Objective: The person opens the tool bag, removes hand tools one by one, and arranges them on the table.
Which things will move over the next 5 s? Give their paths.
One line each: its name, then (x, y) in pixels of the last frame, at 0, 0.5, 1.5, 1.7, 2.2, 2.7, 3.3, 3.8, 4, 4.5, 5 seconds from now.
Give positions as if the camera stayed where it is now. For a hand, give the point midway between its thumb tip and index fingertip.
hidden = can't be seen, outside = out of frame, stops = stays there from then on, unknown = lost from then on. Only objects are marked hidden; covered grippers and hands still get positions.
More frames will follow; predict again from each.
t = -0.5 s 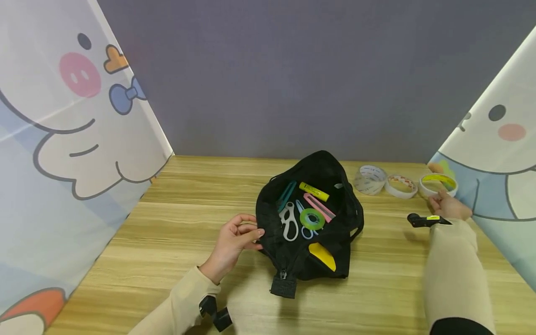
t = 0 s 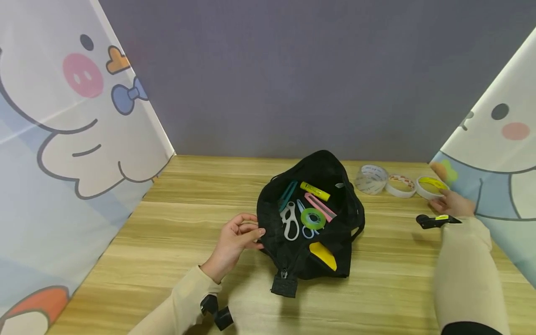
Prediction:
small green tape roll: (313, 219) (313, 219) (313, 219) (313, 219) (313, 219) (313, 219) (309, 213) (308, 196) (318, 187) (351, 176) (373, 183)

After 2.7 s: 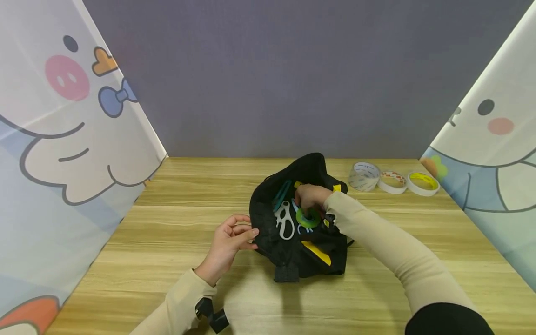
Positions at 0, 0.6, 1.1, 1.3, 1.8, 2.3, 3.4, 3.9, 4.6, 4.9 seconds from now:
small green tape roll: (307, 218) (304, 212) (302, 195) (312, 186) (344, 175) (366, 181) (365, 201) stops
right hand: (302, 212) (305, 207) (307, 187) (318, 178) (354, 166) (376, 175) (379, 200) (376, 198) (333, 160) (308, 163)

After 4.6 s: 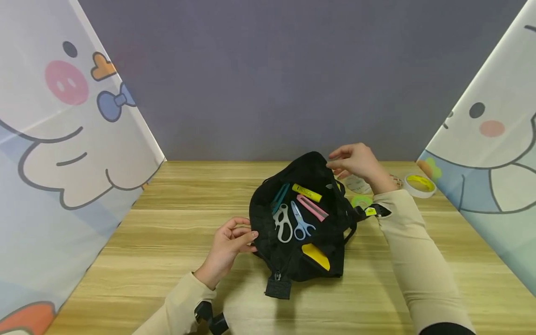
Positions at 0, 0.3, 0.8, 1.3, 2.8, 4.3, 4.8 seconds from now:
teal utility knife: (280, 197) (280, 197) (280, 197) (280, 197) (277, 202) (299, 205) (323, 198)
right hand: (330, 162) (306, 166) (279, 193) (280, 195) (281, 202) (299, 201) (323, 194)

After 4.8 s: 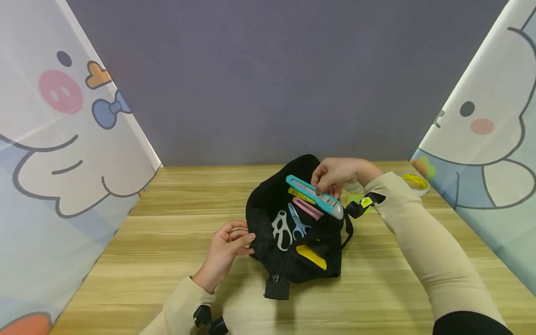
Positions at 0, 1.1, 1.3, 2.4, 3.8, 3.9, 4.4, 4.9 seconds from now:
teal utility knife: (316, 196) (370, 195) (377, 202) (385, 223) (375, 216) stops
right hand: (318, 194) (380, 192) (389, 200) (397, 222) (372, 189) (366, 187) (326, 179) (289, 201)

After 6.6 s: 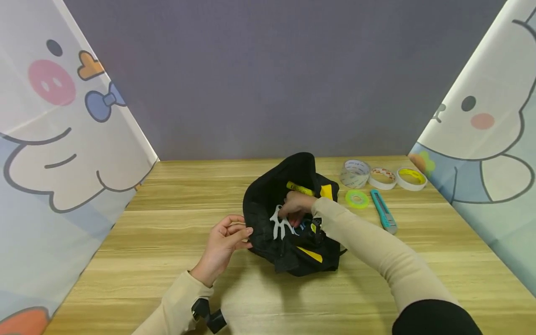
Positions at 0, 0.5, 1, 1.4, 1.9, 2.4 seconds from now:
large white scissors: (280, 223) (286, 216) (290, 210) (289, 195) (302, 180) (329, 180)
right hand: (282, 220) (290, 217) (296, 212) (292, 201) (305, 183) (331, 181)

